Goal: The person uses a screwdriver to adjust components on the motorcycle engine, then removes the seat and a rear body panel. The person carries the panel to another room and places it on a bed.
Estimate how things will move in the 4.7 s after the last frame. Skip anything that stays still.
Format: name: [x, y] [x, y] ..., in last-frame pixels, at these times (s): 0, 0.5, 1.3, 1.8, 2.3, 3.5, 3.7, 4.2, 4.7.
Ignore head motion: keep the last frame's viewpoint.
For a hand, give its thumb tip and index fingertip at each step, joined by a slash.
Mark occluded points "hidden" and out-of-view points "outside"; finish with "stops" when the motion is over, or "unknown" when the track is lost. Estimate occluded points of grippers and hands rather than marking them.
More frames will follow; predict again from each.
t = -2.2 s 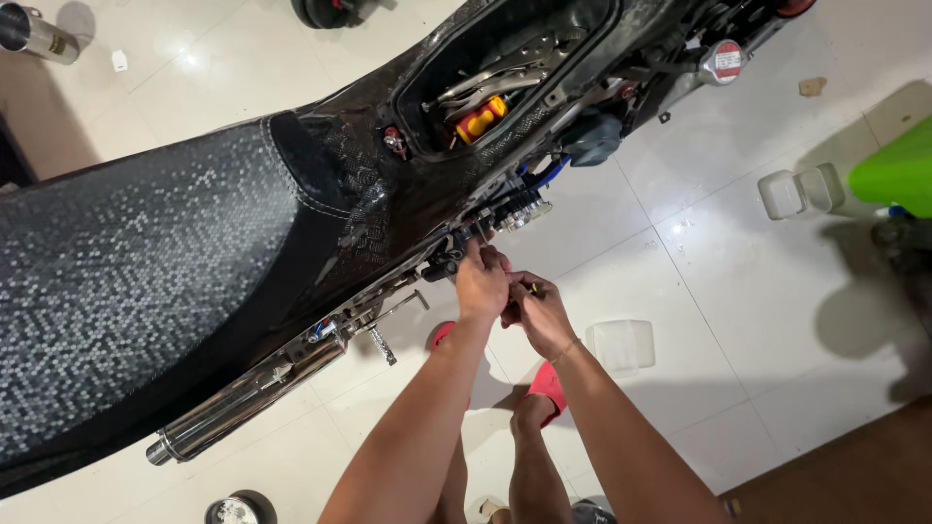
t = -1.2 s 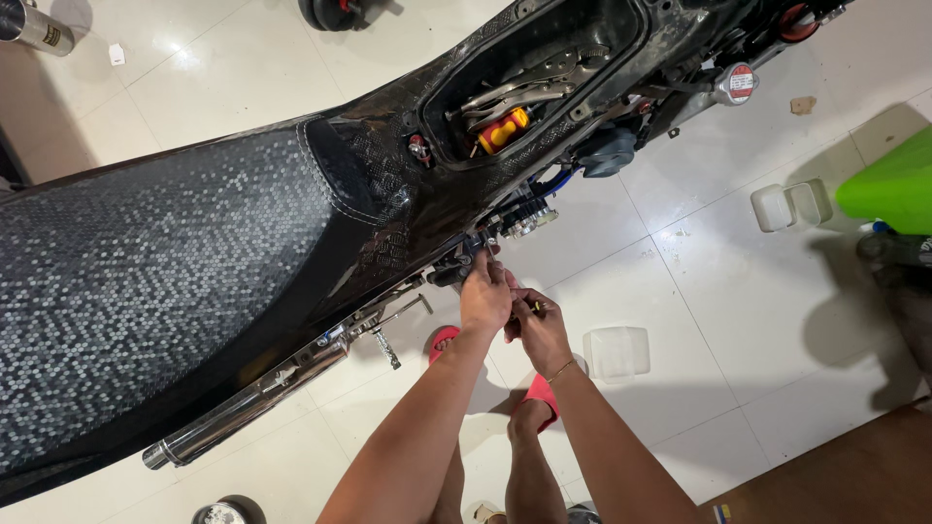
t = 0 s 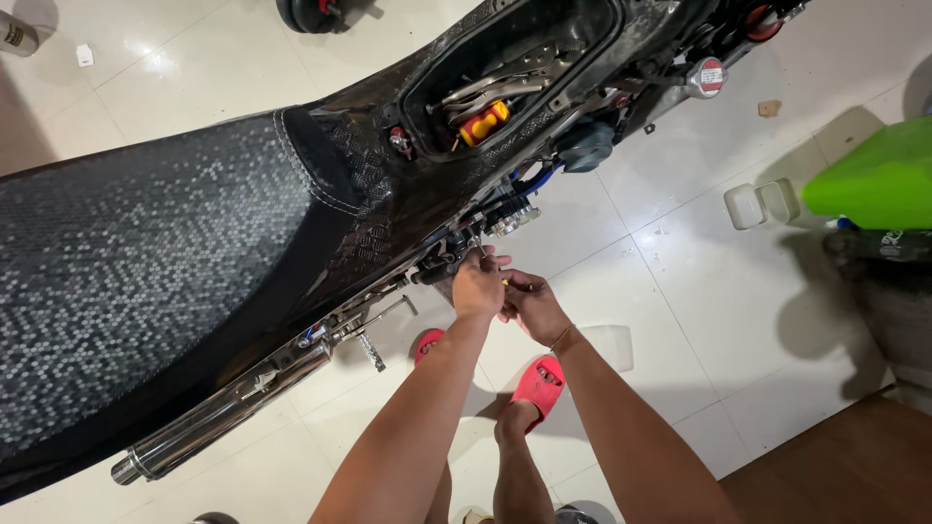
left hand: [487, 258]/[491, 254] [501, 263]/[492, 268] [491, 257]/[501, 261] [499, 271]/[507, 270] [511, 270]/[504, 269] [502, 282]/[503, 260] [502, 281]/[504, 258] [506, 272]/[503, 268] [499, 275]/[503, 258]
right hand: [500, 290]/[487, 281] [502, 288]/[491, 281] [498, 308]/[500, 304] [536, 304]/[524, 300] [499, 309]/[512, 300] [554, 317]/[542, 317] [505, 311]/[501, 325] [552, 306]/[534, 300] [530, 306]/[498, 310]

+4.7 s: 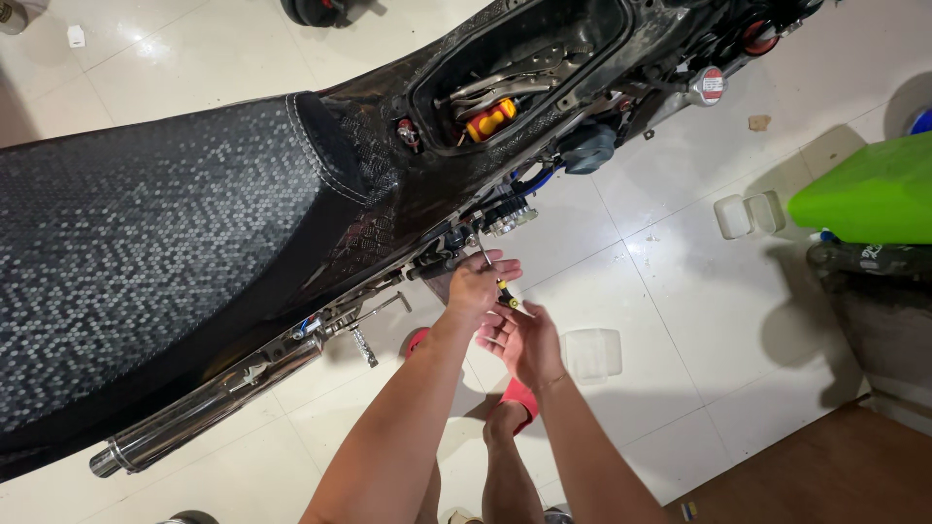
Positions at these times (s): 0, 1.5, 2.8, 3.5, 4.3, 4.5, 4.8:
left hand: [493, 275]/[498, 259] [503, 273]/[508, 275] [491, 276]/[495, 265] [491, 277]/[500, 270] [499, 281]/[497, 264] [501, 276]/[501, 262] [495, 275]/[495, 278]
right hand: [524, 306]/[493, 310] [522, 318]/[507, 313] [521, 300]/[500, 308] [527, 310]/[499, 315] [531, 304]/[514, 310] [503, 312]/[497, 313] [526, 317]/[513, 305]

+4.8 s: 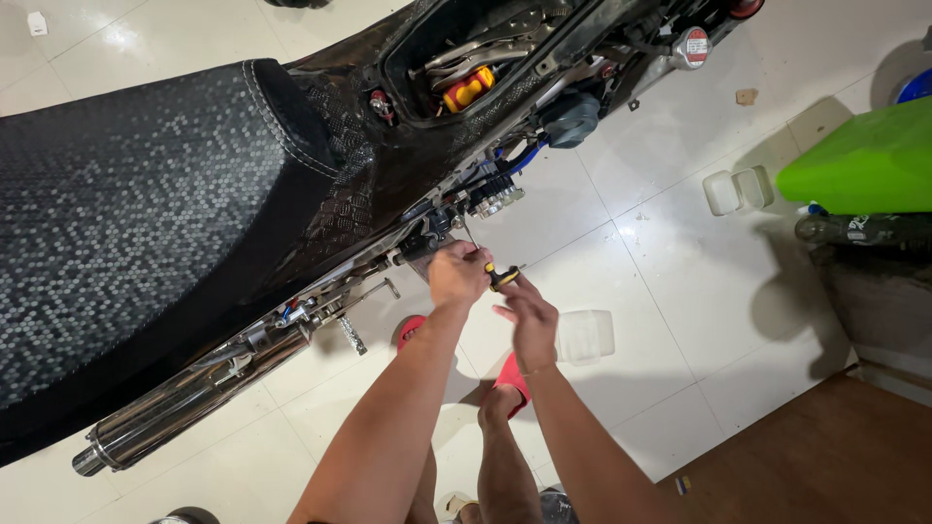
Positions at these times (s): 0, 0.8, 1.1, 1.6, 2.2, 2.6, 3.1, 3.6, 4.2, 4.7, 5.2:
black and yellow T-handle screwdriver: [489, 268] [503, 262] [485, 273] [485, 272] [465, 284] [466, 289] [432, 305] [469, 339] [537, 362] [507, 284] [494, 231]
left hand: [486, 254]/[485, 257] [486, 240]/[484, 237] [474, 243]/[481, 242] [471, 246]/[481, 239] [463, 274]/[475, 276] [460, 272]/[474, 272] [427, 286]/[442, 286] [466, 317]/[468, 320] [529, 332]/[526, 332] [501, 254]/[503, 256] [489, 217]/[494, 212]
right hand: [517, 295]/[504, 284] [505, 306]/[491, 300] [549, 275]/[545, 268] [458, 197]/[446, 207] [485, 218]/[469, 208] [439, 171]/[435, 155] [392, 134]/[384, 85] [477, 369]/[485, 343] [548, 387]/[539, 385] [519, 290]/[507, 294] [500, 244]/[493, 245]

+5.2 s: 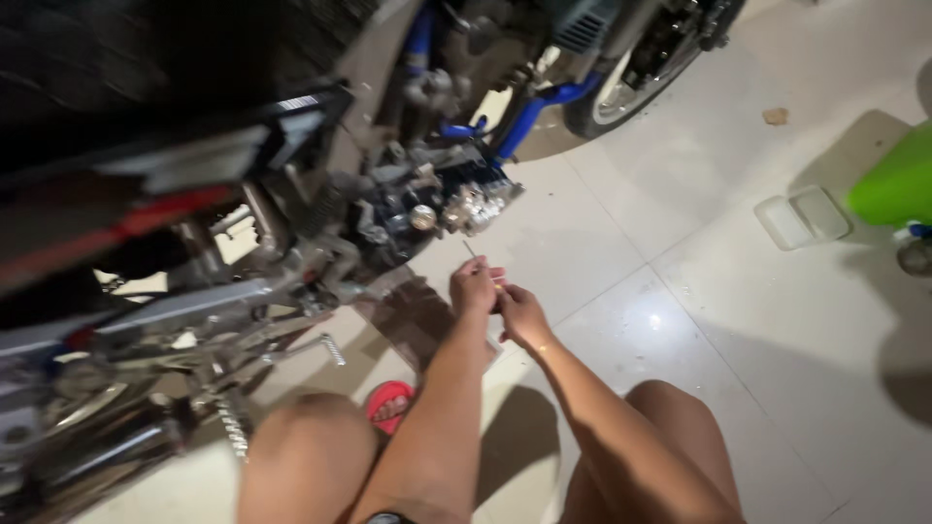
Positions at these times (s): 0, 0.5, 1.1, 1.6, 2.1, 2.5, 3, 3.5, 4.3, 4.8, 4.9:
black and yellow T-handle screwdriver: [489, 278] [493, 279] [508, 265] [497, 266] [469, 290] [485, 263] stops
left hand: [482, 262]/[488, 258] [494, 271]/[491, 259] [506, 256]/[503, 245] [494, 252]/[499, 253] [459, 287]/[463, 283] [475, 272]/[475, 262] [475, 275]/[474, 258] [483, 275]/[484, 259] [492, 271]/[484, 263] [487, 276]/[490, 268] [487, 276]/[492, 267]
right hand: [498, 291]/[489, 297] [500, 289]/[489, 291] [516, 269]/[502, 280] [505, 271]/[497, 273] [479, 292]/[472, 303] [491, 270]/[478, 270] [498, 272]/[486, 278] [496, 272]/[487, 277] [495, 269]/[481, 277] stops

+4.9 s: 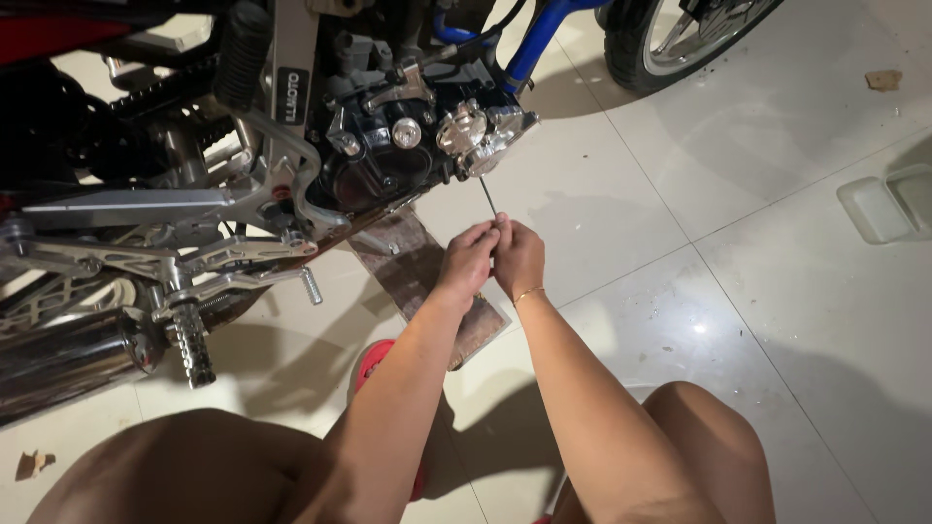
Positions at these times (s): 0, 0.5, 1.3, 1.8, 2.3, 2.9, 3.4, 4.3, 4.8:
black and yellow T-handle screwdriver: [497, 220] [499, 218] [515, 210] [527, 199] [526, 196] [528, 199] [520, 198] [539, 205] [534, 206]
left hand: [494, 229]/[502, 221] [513, 214]/[515, 220] [518, 200]/[520, 202] [521, 181]/[531, 185] [519, 180]/[528, 183] [530, 187]/[528, 190] [523, 184]/[531, 183] [539, 194]/[533, 180] [552, 189]/[539, 206]
right hand: [502, 213]/[490, 238] [499, 222]/[504, 234] [511, 241]/[519, 216] [531, 220]/[566, 204] [537, 202]/[527, 229] [533, 225]/[548, 213] [530, 207]/[519, 223] [585, 202]/[537, 232] [530, 228]/[550, 228]

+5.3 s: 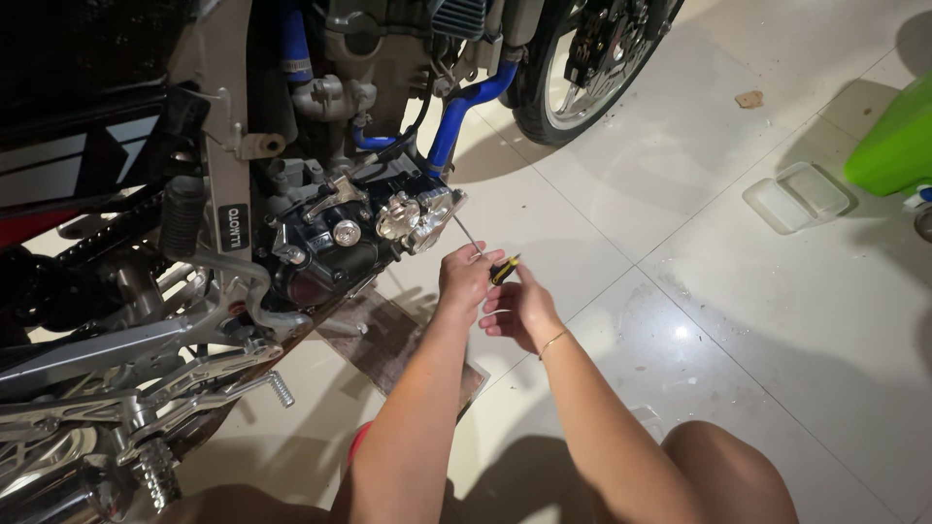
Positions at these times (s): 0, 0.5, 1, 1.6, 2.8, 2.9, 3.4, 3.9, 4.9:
left hand: [496, 254]/[485, 247] [496, 256]/[488, 266] [484, 255]/[486, 240] [493, 252]/[494, 250] [481, 257]/[489, 244] [480, 255]/[485, 240] [494, 252]/[497, 251] [481, 253]/[487, 253] [502, 252]/[498, 257]
right hand: [518, 266]/[498, 294] [490, 281]/[501, 270] [499, 257]/[491, 281] [538, 262]/[534, 253] [509, 260]/[503, 290] [495, 264]/[500, 282] [526, 274]/[531, 247] [502, 270]/[504, 262] [509, 289]/[501, 261]

